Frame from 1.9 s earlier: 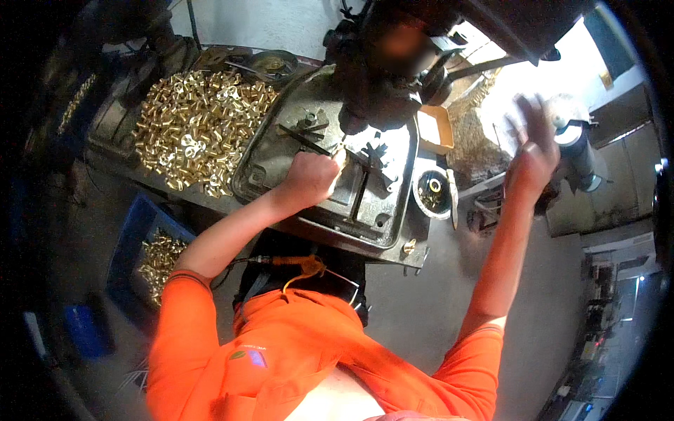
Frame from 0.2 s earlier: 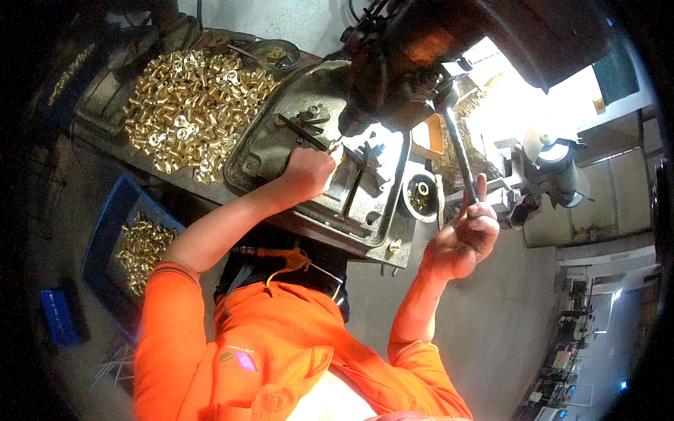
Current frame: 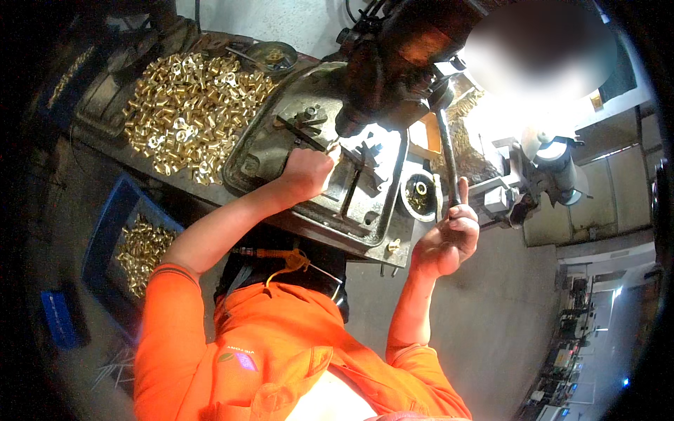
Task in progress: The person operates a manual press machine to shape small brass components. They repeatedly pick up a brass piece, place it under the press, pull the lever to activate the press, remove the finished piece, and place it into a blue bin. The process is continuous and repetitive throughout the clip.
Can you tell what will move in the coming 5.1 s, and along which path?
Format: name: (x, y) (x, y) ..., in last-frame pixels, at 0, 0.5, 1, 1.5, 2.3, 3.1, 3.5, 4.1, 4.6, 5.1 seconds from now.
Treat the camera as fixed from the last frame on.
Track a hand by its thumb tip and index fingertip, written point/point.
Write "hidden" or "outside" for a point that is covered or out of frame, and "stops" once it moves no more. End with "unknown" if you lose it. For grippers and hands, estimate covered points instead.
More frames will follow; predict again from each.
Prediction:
metal press lever: (449, 160) (436, 160) (427, 158) (435, 159) (456, 158) (490, 140) (501, 104) (468, 86) stops
small brass flanged piece: (333, 149) (332, 149) (334, 149) (334, 148) (334, 150) (335, 149) (335, 150) (190, 198) (161, 231) hidden
left hand: (322, 172)/(331, 155) (321, 171)/(330, 153) (323, 170)/(333, 151) (325, 169)/(331, 155) (324, 171)/(334, 149) (328, 168)/(325, 163) (327, 165)/(332, 151) (189, 199)/(188, 197) (164, 238)/(163, 224) (237, 246)/(241, 234)
right hand: (455, 233)/(451, 228) (421, 236)/(427, 225) (408, 229)/(410, 211) (422, 240)/(423, 216) (449, 237)/(456, 212) (502, 161)/(518, 180) (538, 105)/(552, 114) (441, 227)/(445, 202) (333, 235)/(332, 222) (332, 202)/(332, 188)

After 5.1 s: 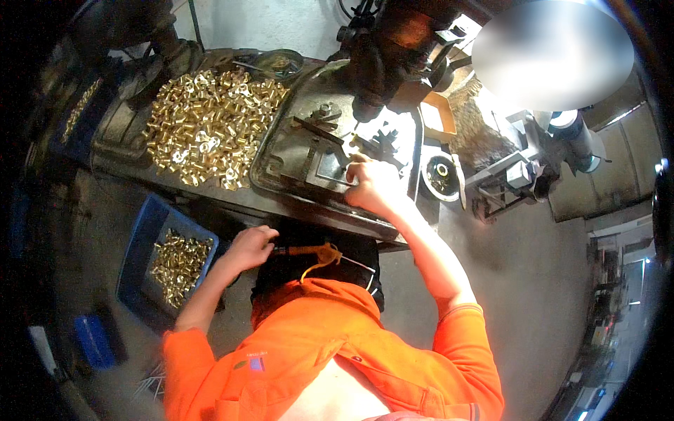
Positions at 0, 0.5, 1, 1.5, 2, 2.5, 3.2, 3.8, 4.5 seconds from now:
small brass flanged piece: hidden hidden (227, 183) (298, 229) (302, 232) (304, 221) (304, 215) (326, 178) (350, 149)
left hand: (270, 246)/(274, 234) (224, 178)/(221, 167) (231, 185)/(227, 175) (285, 222)/(298, 230) (293, 220)/(301, 233) (293, 216)/(301, 225) (293, 208)/(296, 210) (323, 179)/(327, 174) (357, 146)/(352, 138)
right hand: (357, 192)/(356, 179) (386, 251)/(368, 216) (377, 255)/(365, 228) (331, 267)/(307, 227) (335, 257)/(327, 211) (324, 273)/(306, 229) (342, 295)/(321, 280) (390, 270)/(380, 238) (412, 256)/(405, 229)

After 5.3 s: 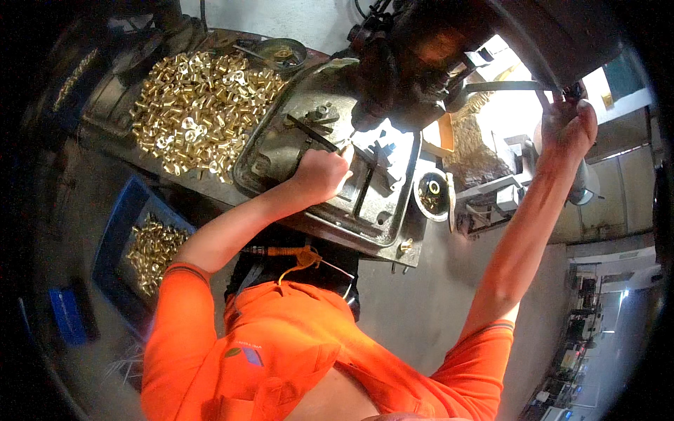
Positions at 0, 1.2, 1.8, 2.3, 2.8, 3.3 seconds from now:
metal press lever: (516, 85) (473, 156) (455, 159) (442, 157) (441, 159) (454, 161)
left hand: (347, 177)/(334, 170) (344, 172)/(343, 156) (344, 171)/(338, 162) (344, 174)/(348, 149) (345, 171)/(340, 162) (343, 171)/(343, 154)
right hand: (574, 94)/(564, 76) (492, 218)/(484, 215) (449, 220)/(447, 218) (424, 219)/(427, 211) (426, 228)/(427, 207) (446, 236)/(444, 216)

